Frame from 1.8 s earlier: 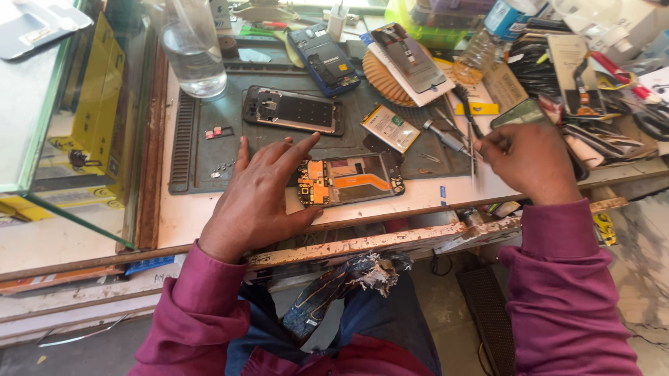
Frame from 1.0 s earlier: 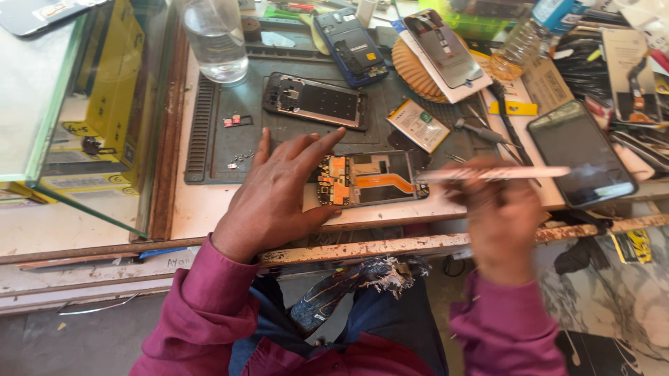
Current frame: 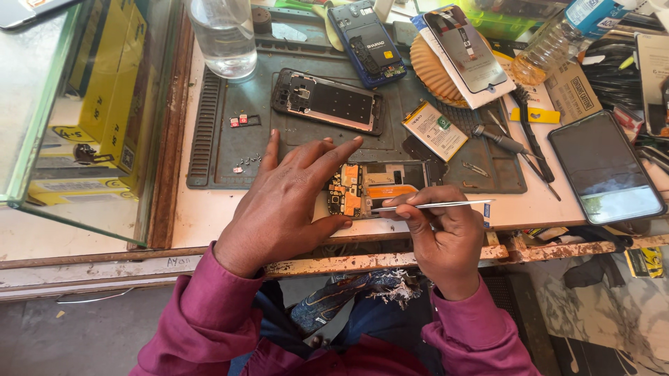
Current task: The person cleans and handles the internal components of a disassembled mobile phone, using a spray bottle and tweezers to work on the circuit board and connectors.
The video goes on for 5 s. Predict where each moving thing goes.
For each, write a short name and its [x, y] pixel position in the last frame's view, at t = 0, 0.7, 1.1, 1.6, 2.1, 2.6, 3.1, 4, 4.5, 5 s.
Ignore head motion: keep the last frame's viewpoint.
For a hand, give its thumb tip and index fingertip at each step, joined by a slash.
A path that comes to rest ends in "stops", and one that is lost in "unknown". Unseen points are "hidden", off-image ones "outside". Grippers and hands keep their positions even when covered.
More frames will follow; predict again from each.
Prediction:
metal tweezers: [431, 206] [424, 208] [455, 211] [460, 230] [451, 226] [449, 226] [447, 226] [446, 226] [439, 231] [443, 232]
left hand: [344, 223]/[355, 133] [348, 223]/[355, 134] [350, 222]/[352, 126] [347, 220]/[345, 119] [345, 218]/[342, 116] [347, 221]/[342, 115] [347, 220]/[344, 116] [347, 223]/[345, 118] [349, 225]/[350, 123] [342, 214]/[338, 114]
right hand: [401, 208]/[412, 199] [399, 209]/[409, 201] [425, 216]/[437, 200] [433, 227]/[445, 215] [426, 224]/[438, 216] [424, 227]/[435, 216] [421, 224]/[433, 215] [423, 223]/[433, 212] [414, 230]/[422, 219] [420, 230]/[427, 219]

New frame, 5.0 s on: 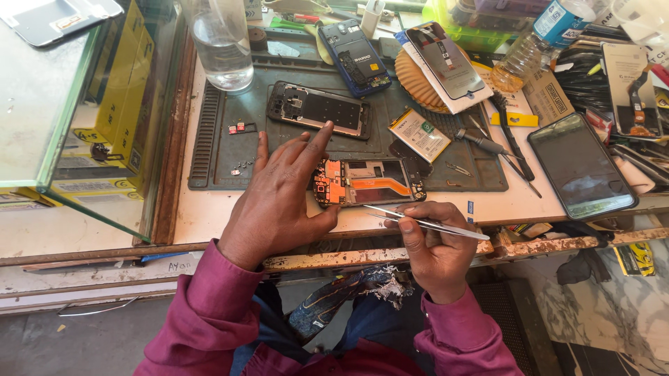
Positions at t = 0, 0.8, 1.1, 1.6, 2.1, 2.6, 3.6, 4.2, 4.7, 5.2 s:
black phone midframe: [318, 110] [318, 110] [318, 110] [318, 110] [318, 110] [320, 107] [322, 103] [335, 68] [328, 73] [320, 102]
left hand: [333, 210]/[325, 118] [336, 208]/[326, 126] [340, 204]/[327, 133] [341, 188]/[323, 134] [322, 147]/[310, 102] [307, 129]/[316, 64] [301, 121]/[325, 64] [309, 86]/[331, 23] [303, 94]/[327, 33] [303, 122]/[324, 60]
right hand: [406, 223]/[413, 212] [410, 222]/[414, 209] [409, 221]/[413, 211] [411, 222]/[414, 211] [413, 220]/[415, 210] [420, 216]/[420, 207] [415, 214]/[416, 204] stops

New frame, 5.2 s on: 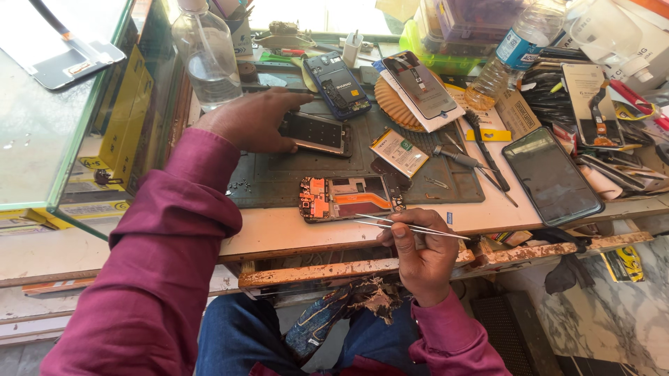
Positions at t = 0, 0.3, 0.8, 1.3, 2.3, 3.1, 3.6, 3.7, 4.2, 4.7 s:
metal tweezers: [413, 228] [413, 228] [413, 228] [415, 228] [475, 185] [449, 195] [440, 189] stops
left hand: [291, 149]/[309, 93] [292, 154]/[307, 99] [306, 182]/[314, 122] [288, 204]/[308, 159] [320, 231]/[311, 160] [313, 229]/[309, 157] [308, 227]/[307, 154] [308, 228]/[306, 154] [307, 224]/[303, 153] [312, 229]/[305, 156]
right hand: [395, 228]/[396, 219] [396, 228]/[395, 220] [396, 229]/[396, 220] [402, 229]/[402, 221] [468, 184]/[465, 173] [431, 220]/[432, 182] [383, 226]/[380, 184] [376, 227]/[370, 183] [372, 230]/[367, 181] [422, 193]/[421, 149]

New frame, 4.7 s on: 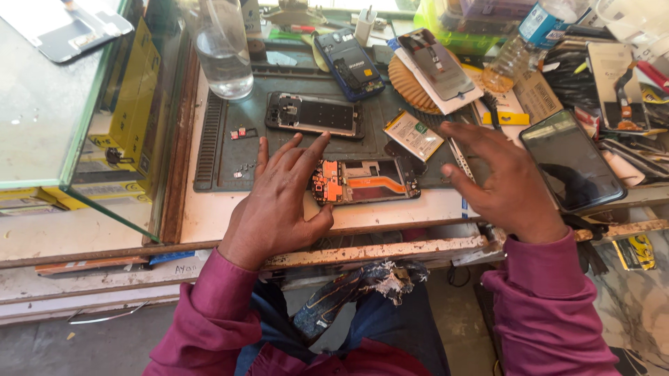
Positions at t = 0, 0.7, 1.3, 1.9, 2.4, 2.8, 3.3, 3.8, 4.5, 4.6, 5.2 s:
left hand: [328, 209]/[323, 132] [321, 203]/[323, 129] [322, 205]/[323, 130] [325, 206]/[324, 132] [330, 206]/[330, 138] [329, 206]/[329, 138] [329, 206]/[328, 143] stops
right hand: [443, 173]/[445, 126] [385, 205]/[373, 146] [383, 209]/[369, 149] [390, 213]/[383, 152] [389, 214]/[383, 155] [384, 217]/[374, 166] [362, 213]/[354, 183] stops

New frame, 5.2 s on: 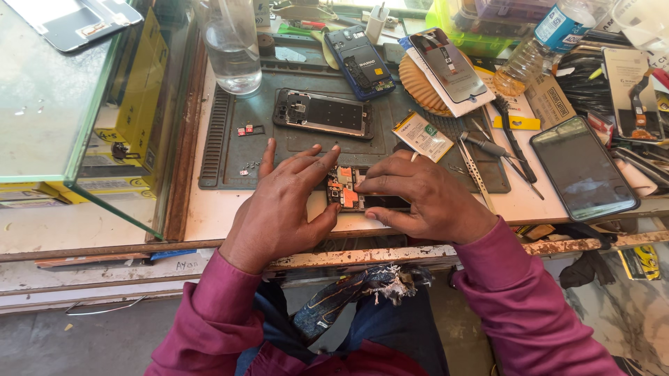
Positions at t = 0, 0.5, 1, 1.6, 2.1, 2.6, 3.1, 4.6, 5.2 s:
right hand: [370, 216]/[361, 189] [373, 218]/[363, 190] [371, 217]/[364, 188] [370, 218]/[362, 189] [369, 217]/[363, 191] [367, 213]/[361, 179] [373, 203]/[356, 180] [373, 198]/[358, 166] [369, 203]/[349, 167]

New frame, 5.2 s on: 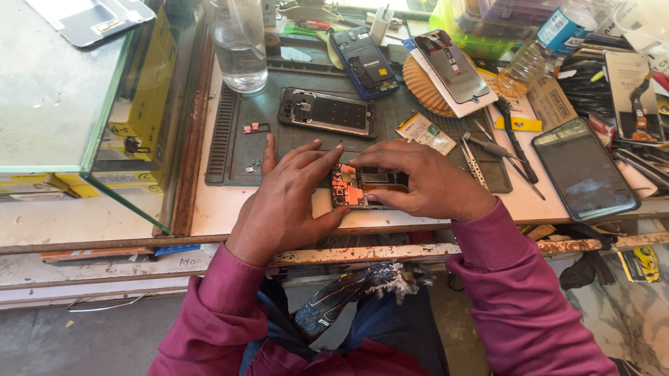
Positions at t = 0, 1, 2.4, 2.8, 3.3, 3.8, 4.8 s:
right hand: [372, 199]/[353, 164] [365, 201]/[353, 169] [415, 175]/[411, 156] [394, 221]/[401, 150] [400, 219]/[406, 169] [398, 218]/[412, 159] [390, 219]/[401, 157]

